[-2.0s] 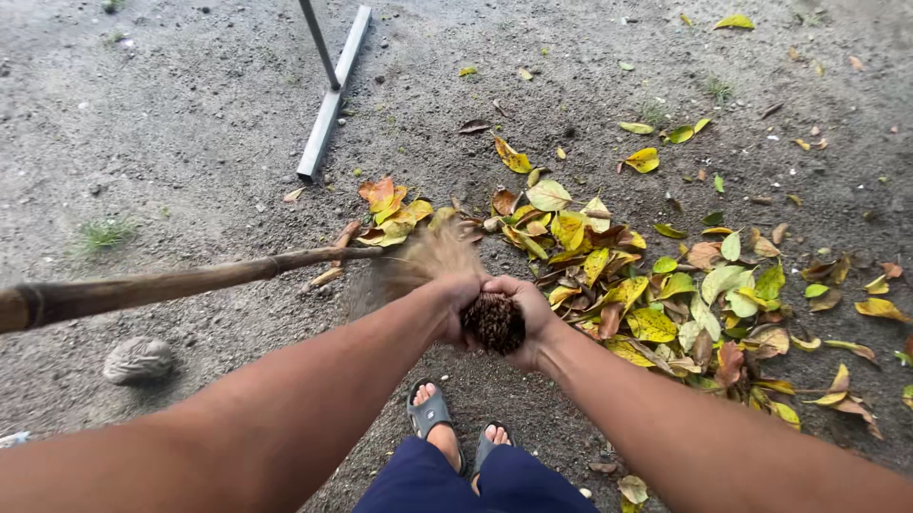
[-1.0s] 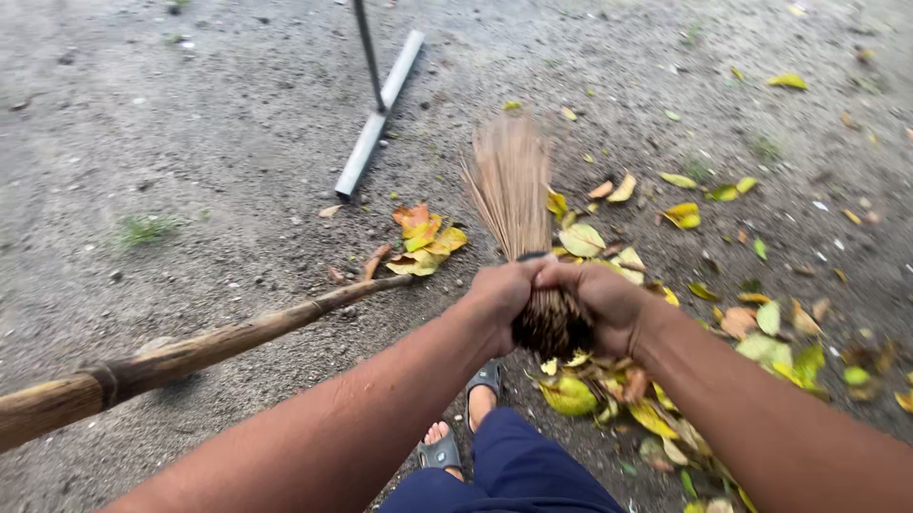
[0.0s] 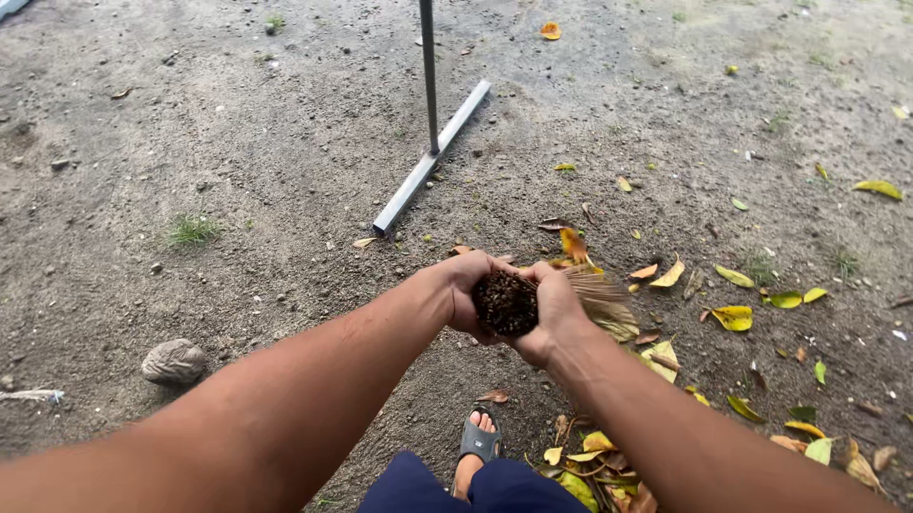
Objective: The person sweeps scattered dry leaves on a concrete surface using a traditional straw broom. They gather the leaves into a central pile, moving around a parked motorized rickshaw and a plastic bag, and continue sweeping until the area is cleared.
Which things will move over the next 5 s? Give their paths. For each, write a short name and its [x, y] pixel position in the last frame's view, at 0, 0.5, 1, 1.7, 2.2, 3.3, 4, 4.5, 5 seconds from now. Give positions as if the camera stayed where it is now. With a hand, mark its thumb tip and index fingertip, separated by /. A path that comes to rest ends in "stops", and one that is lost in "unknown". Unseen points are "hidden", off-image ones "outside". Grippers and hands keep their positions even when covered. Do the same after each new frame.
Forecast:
straw broom: [535, 301] [458, 291] [429, 231] [488, 276] [600, 336] outside outside [572, 306] [514, 258]
pile of yellow and brown leaves: [649, 406] [649, 406] [649, 406] [649, 406] [649, 406] [649, 406] outside [794, 464] [794, 464]
left hand: [522, 273]/[523, 288] [448, 271]/[457, 280] [390, 245]/[395, 265] [445, 236]/[421, 272] [544, 320]/[508, 332] outside outside [578, 333]/[586, 350] [497, 266]/[510, 290]
right hand: [520, 271]/[496, 269] [460, 264]/[442, 275] [446, 237]/[421, 254] [520, 294]/[490, 299] [571, 357]/[543, 350] outside outside [583, 343]/[562, 331] [488, 272]/[470, 274]

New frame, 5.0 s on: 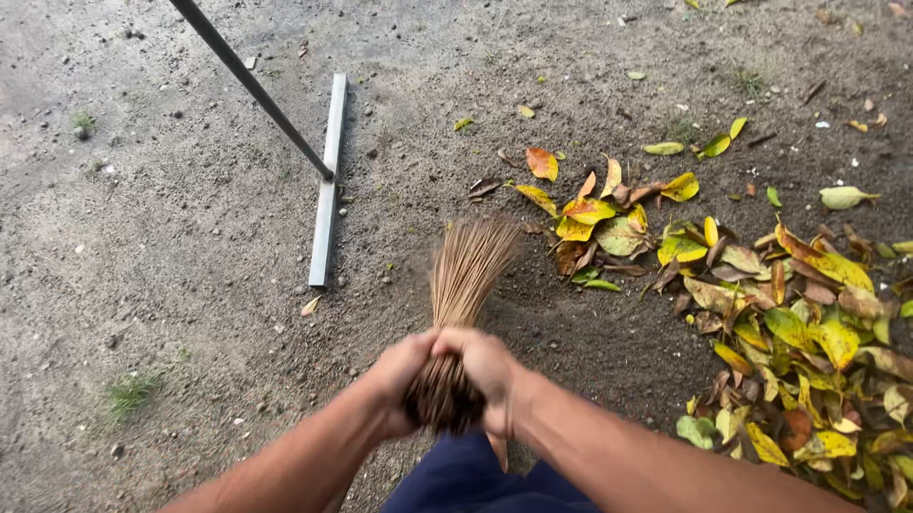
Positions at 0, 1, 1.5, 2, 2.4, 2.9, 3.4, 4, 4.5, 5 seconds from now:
straw broom: [458, 313] [701, 193] [737, 233] [630, 136] [695, 87] [657, 21] outside outside outside outside
pile of yellow and brown leaves: [778, 321] [856, 285] [879, 291] [856, 238] [856, 238] [856, 238] [856, 238] [856, 238] hidden hidden
left hand: [445, 331]/[472, 348] [673, 222]/[680, 239] [742, 237]/[750, 257] [647, 158]/[670, 177] [668, 119]/[679, 138] [681, 36]/[702, 44] outside outside outside outside
right hand: [439, 348]/[422, 357] [671, 225]/[640, 226] [754, 225]/[736, 231] [645, 160]/[634, 168] [664, 103]/[650, 113] [690, 11]/[674, 27] outside outside outside outside

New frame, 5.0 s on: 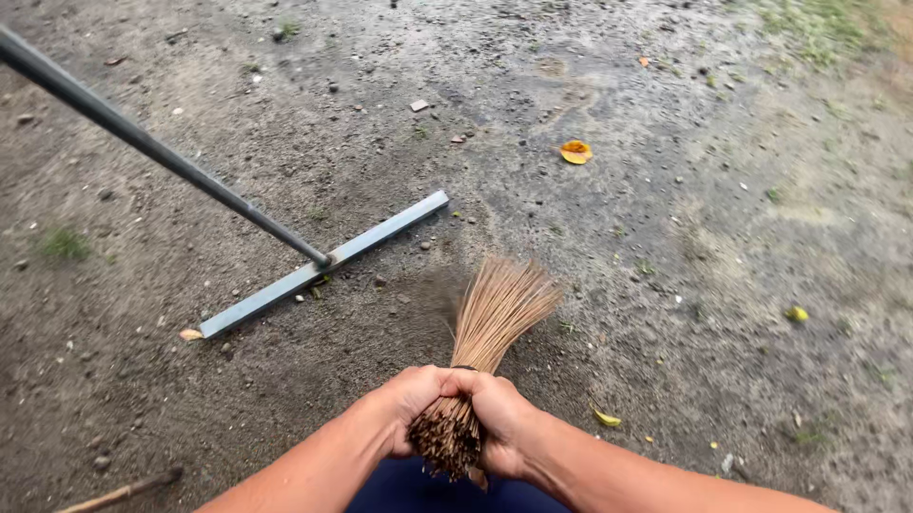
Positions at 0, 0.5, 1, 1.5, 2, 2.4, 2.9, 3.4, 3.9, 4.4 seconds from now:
straw broom: [479, 353] [305, 315] [406, 192] [516, 156] [529, 42] [585, 62] outside [777, 8] outside outside
left hand: [473, 382]/[491, 401] [321, 290]/[336, 299] [395, 214]/[398, 224] [538, 185]/[534, 189] [542, 72]/[549, 84] [571, 78]/[567, 82] [589, 20]/[587, 27] [745, 12]/[729, 26] outside outside
right hand: [447, 387]/[431, 398] [308, 287]/[299, 309] [371, 192]/[348, 197] [527, 147]/[515, 153] [541, 47]/[519, 53] [564, 49]/[556, 51] [589, 3]/[569, 2] outside outside outside

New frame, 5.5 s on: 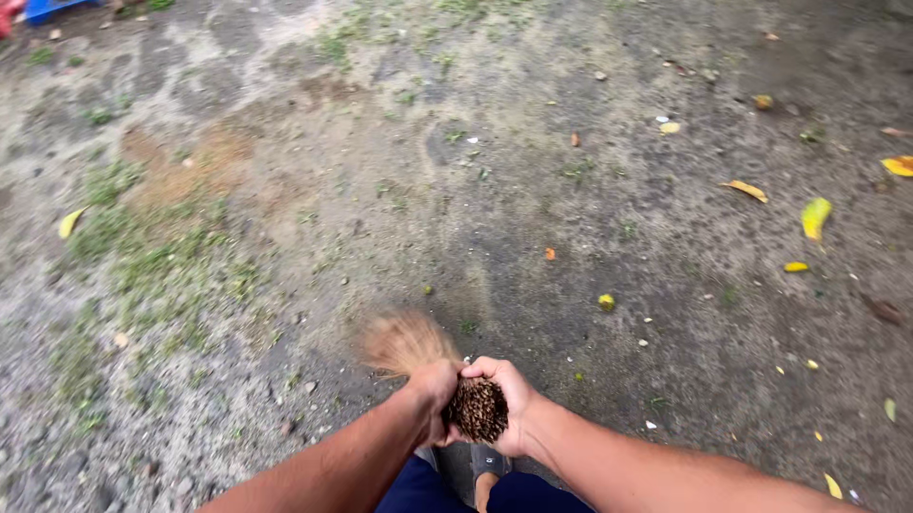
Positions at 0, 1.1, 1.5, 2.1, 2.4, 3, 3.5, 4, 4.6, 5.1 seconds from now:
straw broom: [439, 373] [626, 135] [687, 109] [660, 22] [756, 38] [745, 10] [806, 44] outside outside outside
left hand: [472, 370]/[478, 388] [518, 152]/[506, 181] [625, 75]/[607, 96] [671, 45]/[663, 53] [715, 29]/[670, 67] [713, 17]/[677, 41] [803, 9]/[755, 40] outside/[753, 21] outside outside
right hand: [465, 370]/[443, 389] [626, 153]/[599, 168] [728, 107]/[699, 134] [679, 19]/[657, 32] [718, 44]/[695, 58] [755, 10]/[731, 20] [838, 29]/[820, 46] outside outside outside

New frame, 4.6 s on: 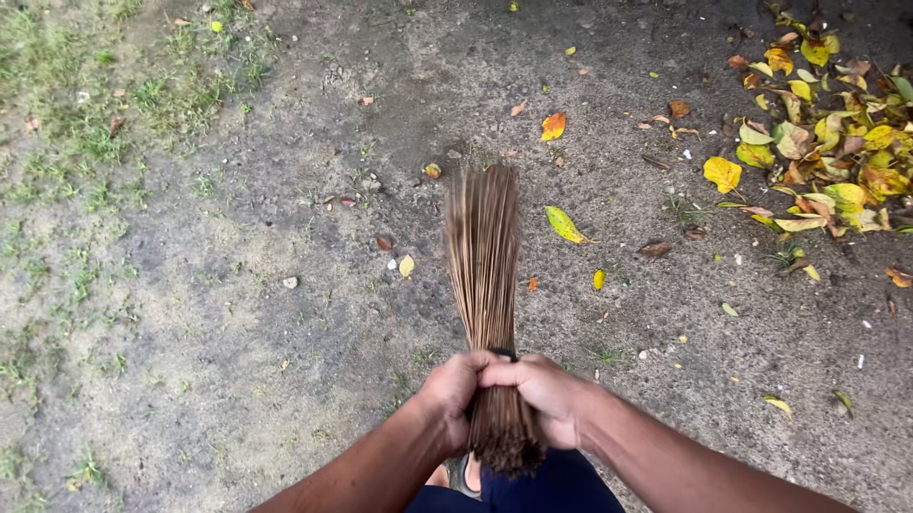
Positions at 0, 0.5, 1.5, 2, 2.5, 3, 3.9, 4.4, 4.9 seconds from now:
straw broom: [489, 325] [507, 235] [377, 141] [439, 83] [548, 54] [496, 46] [603, 119] [638, 88] [712, 71]
left hand: [500, 359]/[520, 370] [504, 251]/[520, 266] [395, 149]/[404, 162] [427, 97]/[433, 116] [560, 46]/[573, 49] [518, 45]/[522, 62] [610, 124]/[597, 127] [632, 117]/[618, 128] [723, 116]/[711, 126]
right hand: [485, 373]/[473, 386] [491, 254]/[475, 270] [391, 159]/[378, 178] [412, 97]/[402, 116] [544, 35]/[537, 57] [512, 49]/[501, 65] [607, 97]/[591, 87] [634, 87]/[610, 77] [725, 89]/[697, 82]

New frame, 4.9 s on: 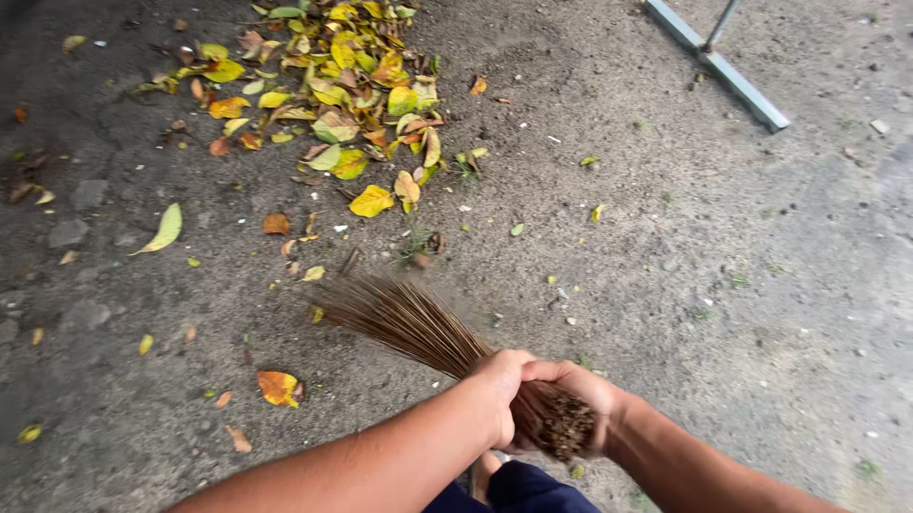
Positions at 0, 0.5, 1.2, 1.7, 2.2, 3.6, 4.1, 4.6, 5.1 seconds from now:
straw broom: [456, 356] [563, 289] [482, 200] [307, 158] [545, 147] [481, 45] outside outside outside
pile of yellow and brown leaves: [335, 93] [335, 93] [335, 93] [335, 93] [335, 93] [335, 93] outside outside outside
left hand: [535, 359]/[547, 376] [476, 272]/[466, 298] [373, 196]/[377, 239] [335, 166]/[343, 200] [429, 122]/[427, 168] [411, 20]/[411, 51] [375, 10]/[376, 44] outside/[365, 29] outside/[353, 4]
right hand: [521, 369]/[496, 401] [536, 275]/[529, 289] [494, 201]/[492, 226] [342, 157]/[353, 185] [540, 150]/[542, 175] [470, 47]/[474, 73] outside/[462, 7] outside/[373, 4] outside

